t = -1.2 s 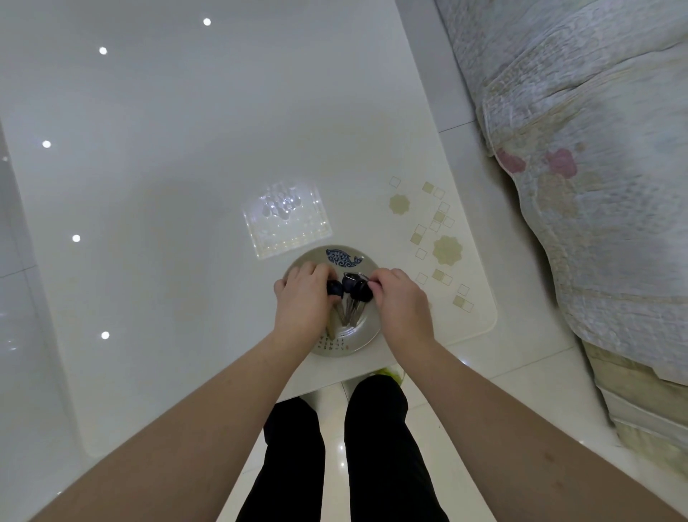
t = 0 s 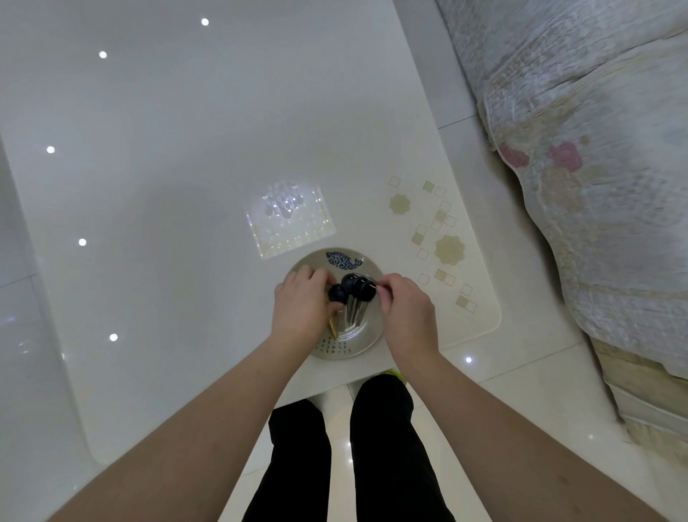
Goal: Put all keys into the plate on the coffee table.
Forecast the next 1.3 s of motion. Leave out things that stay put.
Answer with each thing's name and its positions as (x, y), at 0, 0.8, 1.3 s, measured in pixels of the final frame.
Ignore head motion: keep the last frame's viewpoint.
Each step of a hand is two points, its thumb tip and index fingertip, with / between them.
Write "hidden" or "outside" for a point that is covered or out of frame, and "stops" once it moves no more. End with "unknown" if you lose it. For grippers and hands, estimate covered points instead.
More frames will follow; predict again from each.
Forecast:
bunch of green and brass keys: (331, 321) (329, 317) (319, 309)
left hand: (341, 301)/(332, 281) (341, 292)/(329, 272) (298, 307)/(298, 299)
right hand: (382, 284)/(379, 285) (379, 287)/(375, 278) (367, 311)/(369, 289)

